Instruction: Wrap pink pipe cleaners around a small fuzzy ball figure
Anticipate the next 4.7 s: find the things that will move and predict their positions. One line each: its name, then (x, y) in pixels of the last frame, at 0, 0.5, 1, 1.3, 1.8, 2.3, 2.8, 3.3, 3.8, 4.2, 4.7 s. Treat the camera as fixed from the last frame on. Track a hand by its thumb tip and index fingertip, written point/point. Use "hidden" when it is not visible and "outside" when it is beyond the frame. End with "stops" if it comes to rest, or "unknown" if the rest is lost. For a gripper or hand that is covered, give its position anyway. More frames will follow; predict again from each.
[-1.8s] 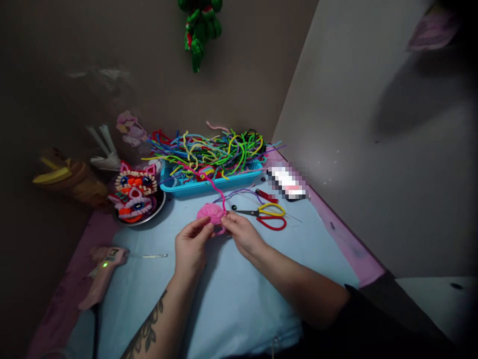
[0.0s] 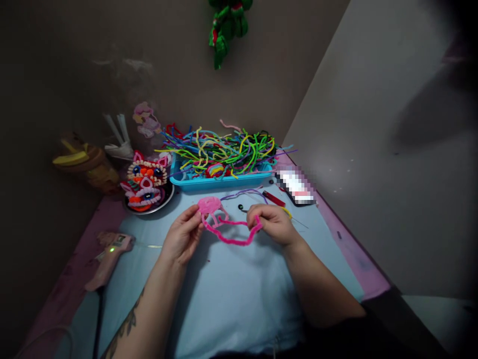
pink fuzzy ball figure: (211, 210) (226, 221) (226, 217) (216, 211) (210, 210) (200, 206) (215, 209) (207, 208) (202, 207) (215, 208) (221, 210)
hot pink pipe cleaner: (243, 241) (262, 252) (265, 255) (249, 224) (240, 211) (209, 251) (205, 264) (210, 257) (240, 221) (231, 267) (242, 265)
left hand: (200, 216)/(197, 208) (216, 224)/(211, 216) (220, 222)/(212, 216) (211, 217)/(202, 211) (218, 220)/(213, 217) (201, 209)/(192, 208) (214, 216)/(206, 213) (209, 214)/(200, 212) (204, 212)/(196, 210) (214, 217)/(207, 213) (222, 223)/(214, 213)
right hand: (252, 218)/(249, 227) (247, 220)/(243, 224) (236, 222)/(237, 221) (234, 217)/(231, 202) (216, 237)/(210, 234) (245, 249)/(224, 254) (227, 216)/(225, 217) (208, 248)/(199, 246) (229, 230)/(227, 227) (225, 216)/(227, 211) (229, 211)/(231, 212)

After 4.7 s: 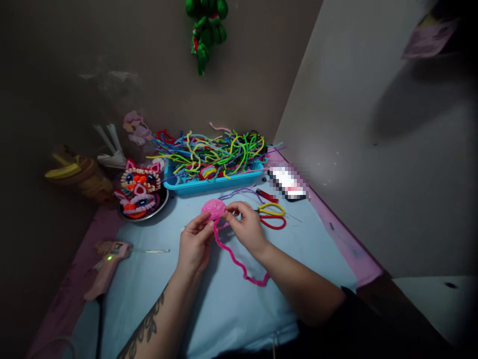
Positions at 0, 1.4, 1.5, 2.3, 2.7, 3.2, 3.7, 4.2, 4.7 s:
pink fuzzy ball figure: (214, 211) (214, 211) (215, 211) (219, 210) (220, 226) (215, 223) stops
hot pink pipe cleaner: (237, 262) (268, 223) (272, 219) (268, 228) (269, 224) (243, 192) (216, 198) stops
right hand: (223, 212)/(224, 212) (231, 205)/(230, 207) (237, 199)/(235, 202) (228, 207)/(231, 215) (224, 212)/(226, 219) (226, 210)/(227, 210) (224, 216)/(223, 219) (225, 214)/(222, 214) (224, 216)/(222, 212)

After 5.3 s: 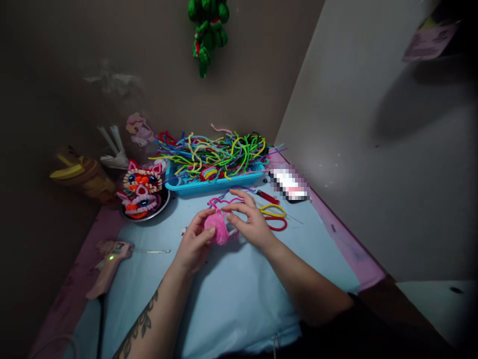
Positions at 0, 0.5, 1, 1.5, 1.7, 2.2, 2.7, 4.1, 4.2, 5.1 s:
pink fuzzy ball figure: (217, 228) (218, 233) (217, 236) (215, 228) (217, 223) (215, 210) (216, 212) (216, 212) (215, 213) (226, 201)
hot pink pipe cleaner: (220, 201) (227, 205) (224, 206) (239, 201) (240, 196) (241, 197) (243, 202) (241, 197) (241, 198) (250, 201)
left hand: (217, 226)/(215, 212) (217, 227)/(217, 216) (218, 229)/(219, 220) (216, 223)/(208, 205) (210, 218)/(205, 205) (215, 218)/(202, 205) (215, 219)/(203, 205) (211, 217)/(202, 205) (210, 217)/(201, 206) (219, 221)/(215, 217)
right hand: (227, 215)/(223, 211) (227, 220)/(222, 222) (225, 224)/(220, 224) (220, 224)/(224, 228) (223, 216)/(226, 221) (225, 210)/(226, 216) (226, 209)/(230, 219) (219, 216)/(217, 216) (220, 216)/(217, 217) (234, 203)/(236, 204)

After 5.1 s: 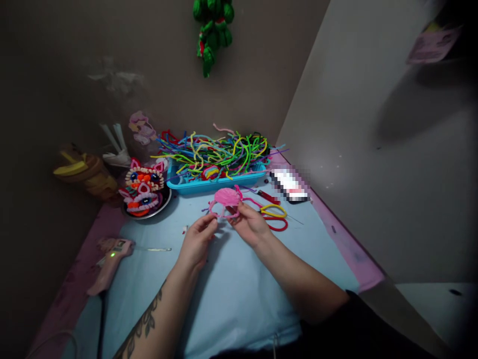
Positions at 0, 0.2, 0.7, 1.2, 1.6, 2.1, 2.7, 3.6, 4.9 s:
pink fuzzy ball figure: (227, 200) (221, 204) (223, 201) (218, 208) (220, 206) (216, 225) (228, 230) (223, 230) (209, 212)
hot pink pipe cleaner: (251, 200) (246, 200) (248, 199) (245, 194) (249, 193) (245, 205) (223, 210) (222, 210) (234, 197)
left hand: (220, 220)/(216, 216) (218, 220)/(218, 220) (210, 215)/(212, 216) (219, 220)/(205, 203) (209, 217)/(201, 207) (226, 233)/(216, 208) (219, 229)/(223, 228) (224, 232)/(223, 230) (207, 213)/(206, 206)
right hand: (235, 202)/(237, 203) (229, 208)/(232, 207) (231, 205)/(234, 206) (221, 214)/(222, 220) (224, 215)/(229, 219) (224, 220)/(224, 214) (224, 221)/(232, 211) (223, 222)/(232, 213) (224, 216)/(228, 212)

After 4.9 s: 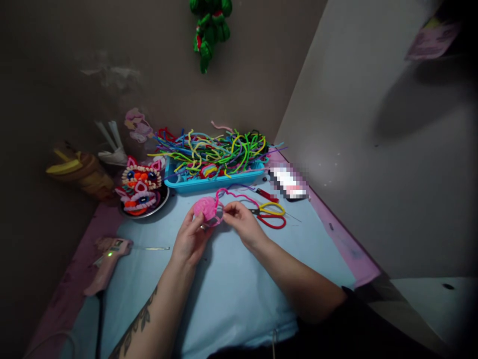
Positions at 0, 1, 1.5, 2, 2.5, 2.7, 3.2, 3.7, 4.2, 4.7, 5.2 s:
pink fuzzy ball figure: (208, 210) (208, 213) (213, 219) (215, 221) (213, 216) (214, 217) (216, 215) (218, 209) (215, 210) (209, 212) (211, 212)
hot pink pipe cleaner: (233, 195) (240, 211) (237, 206) (232, 204) (227, 191) (227, 193) (229, 199) (239, 202) (236, 205) (234, 204) (231, 200)
left hand: (206, 212)/(204, 204) (203, 214)/(208, 204) (206, 217)/(211, 204) (208, 217)/(213, 208) (205, 214)/(210, 204) (206, 215)/(210, 206) (207, 213)/(206, 204) (220, 219)/(206, 204) (221, 222)/(204, 204) (216, 222)/(201, 206) (216, 224)/(204, 207)
right hand: (222, 214)/(227, 210) (244, 202)/(240, 203) (233, 208)/(230, 212) (225, 214)/(224, 215) (229, 208)/(224, 209) (227, 214)/(227, 211) (226, 217)/(230, 211) (228, 214)/(233, 206) (224, 216)/(229, 212) (225, 221)/(223, 213) (219, 221)/(219, 220)

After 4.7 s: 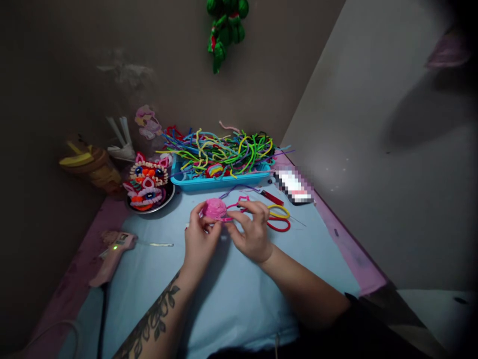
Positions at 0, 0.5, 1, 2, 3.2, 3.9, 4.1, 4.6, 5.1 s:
hot pink pipe cleaner: (240, 203) (236, 200) (230, 212) (235, 207) (224, 193) (231, 204) (229, 204) (219, 214) (223, 236)
left hand: (221, 221)/(207, 204) (221, 223)/(209, 205) (222, 225)/(213, 215) (211, 211)/(196, 211) (216, 213)/(208, 209) (217, 213)/(204, 211) (216, 213)/(203, 211) (206, 209)/(196, 210) (209, 209)/(198, 209)
right hand: (230, 220)/(229, 212) (224, 220)/(224, 219) (224, 221)/(225, 220) (238, 211)/(241, 205) (231, 211)/(239, 201) (220, 222)/(219, 224) (223, 220)/(223, 224) (220, 229)/(231, 224) (231, 211)/(233, 206)

